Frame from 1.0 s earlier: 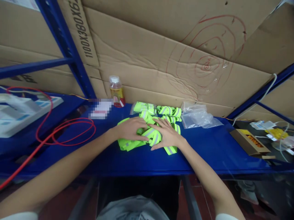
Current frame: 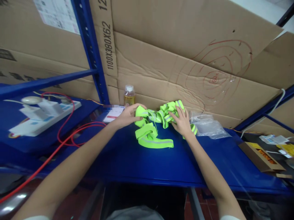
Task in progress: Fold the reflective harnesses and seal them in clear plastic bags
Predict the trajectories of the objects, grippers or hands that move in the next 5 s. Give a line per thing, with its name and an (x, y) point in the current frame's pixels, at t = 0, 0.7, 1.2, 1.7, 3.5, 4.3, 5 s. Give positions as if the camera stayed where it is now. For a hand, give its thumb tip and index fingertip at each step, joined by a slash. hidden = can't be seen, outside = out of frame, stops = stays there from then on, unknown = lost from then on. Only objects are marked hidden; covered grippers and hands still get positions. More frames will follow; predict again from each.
neon reflective harness with black buckle: (147, 128) (149, 123) (162, 119) (161, 117) (162, 110) (159, 109) (163, 101)
tangled bunch of neon reflective harnesses: (175, 116) (186, 129) stops
left hand: (145, 119)/(146, 110) (155, 117)/(159, 111) (173, 111)/(174, 96) (147, 96)/(153, 95) unknown
right hand: (173, 121)/(170, 111) (160, 115)/(153, 108) (173, 106)/(175, 110) (181, 114)/(177, 113) (211, 100)/(212, 97) (190, 103)/(193, 97) (203, 85)/(197, 80)

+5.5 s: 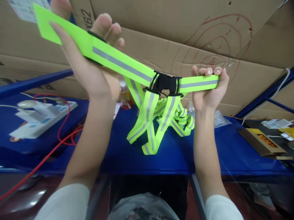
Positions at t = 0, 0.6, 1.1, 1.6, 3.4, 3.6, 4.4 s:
neon reflective harness with black buckle: (158, 98) (159, 109) (161, 120) (165, 126) (163, 126) (162, 126) (162, 116)
right hand: (223, 64)/(203, 68) (201, 68)/(184, 66) (188, 85)/(185, 61) (182, 84)/(180, 71) (167, 113)/(164, 104) (156, 113)/(153, 105) (155, 103)/(163, 96)

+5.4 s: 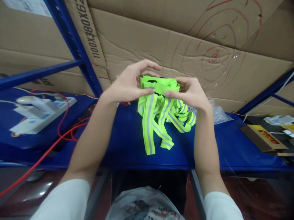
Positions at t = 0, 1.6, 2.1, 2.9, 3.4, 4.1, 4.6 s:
neon reflective harness with black buckle: (157, 103) (146, 131) (142, 133) (142, 134) (141, 135) (139, 133) (140, 132)
left hand: (160, 96)/(161, 71) (151, 139)/(150, 139) (142, 119)/(138, 105) (140, 121)/(139, 118) (138, 119)/(138, 118) (140, 115)/(141, 107) (140, 117)/(138, 113)

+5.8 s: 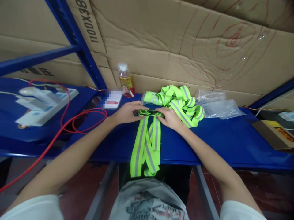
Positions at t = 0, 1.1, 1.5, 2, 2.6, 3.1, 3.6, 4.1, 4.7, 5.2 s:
neon reflective harness with black buckle: (148, 131) (146, 130) (145, 130) (142, 131) (145, 125) stops
left hand: (144, 116)/(148, 111) (144, 118)/(147, 108) (143, 122)/(149, 112) (139, 120)/(146, 116) (143, 116)/(142, 111) (139, 122)/(141, 116) (141, 121)/(145, 112) (137, 128)/(140, 122) (133, 132)/(145, 118) (139, 131)/(147, 117)
right hand: (158, 116)/(154, 112) (153, 119)/(156, 111) (155, 119)/(153, 115) (151, 124)/(149, 118) (152, 124)/(151, 112) (153, 125)/(149, 123) (152, 124)/(154, 114) (151, 130)/(151, 126) (157, 135)/(149, 128) (153, 133)/(151, 126)

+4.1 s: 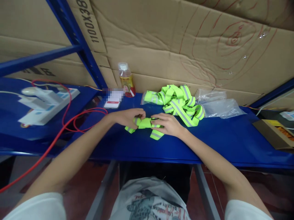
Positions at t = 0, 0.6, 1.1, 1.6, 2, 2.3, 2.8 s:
neon reflective harness with black buckle: (145, 124) (146, 124) (146, 123) (147, 124) (148, 122) (150, 119) (151, 120)
left hand: (138, 127)/(141, 121) (134, 132)/(145, 117) (139, 131)/(148, 117) (142, 127)/(144, 119) (142, 127)/(144, 118) (145, 123)/(147, 116) (146, 127)/(147, 116)
right hand: (152, 129)/(151, 126) (157, 135)/(150, 127) (153, 132)/(152, 125) (154, 126)/(152, 119) (154, 127)/(152, 118) (158, 124)/(156, 119) (154, 123)/(158, 123)

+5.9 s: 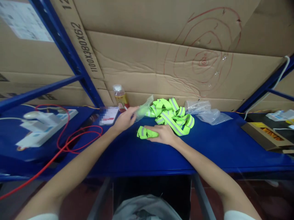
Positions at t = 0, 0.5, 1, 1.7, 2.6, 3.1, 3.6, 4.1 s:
neon reflective harness with black buckle: (147, 133) (146, 129) (151, 128) (159, 126) (152, 122) (151, 120) (149, 118) (150, 116)
clear plastic bag: (144, 108) (129, 104) (135, 110) (148, 105) (144, 110) stops
left hand: (136, 113)/(139, 107) (141, 115)/(144, 115) (145, 118)/(147, 115) (156, 131)/(154, 118) (153, 126)/(152, 116) (151, 123)/(149, 116) (149, 121)/(148, 116) (148, 120)/(149, 117)

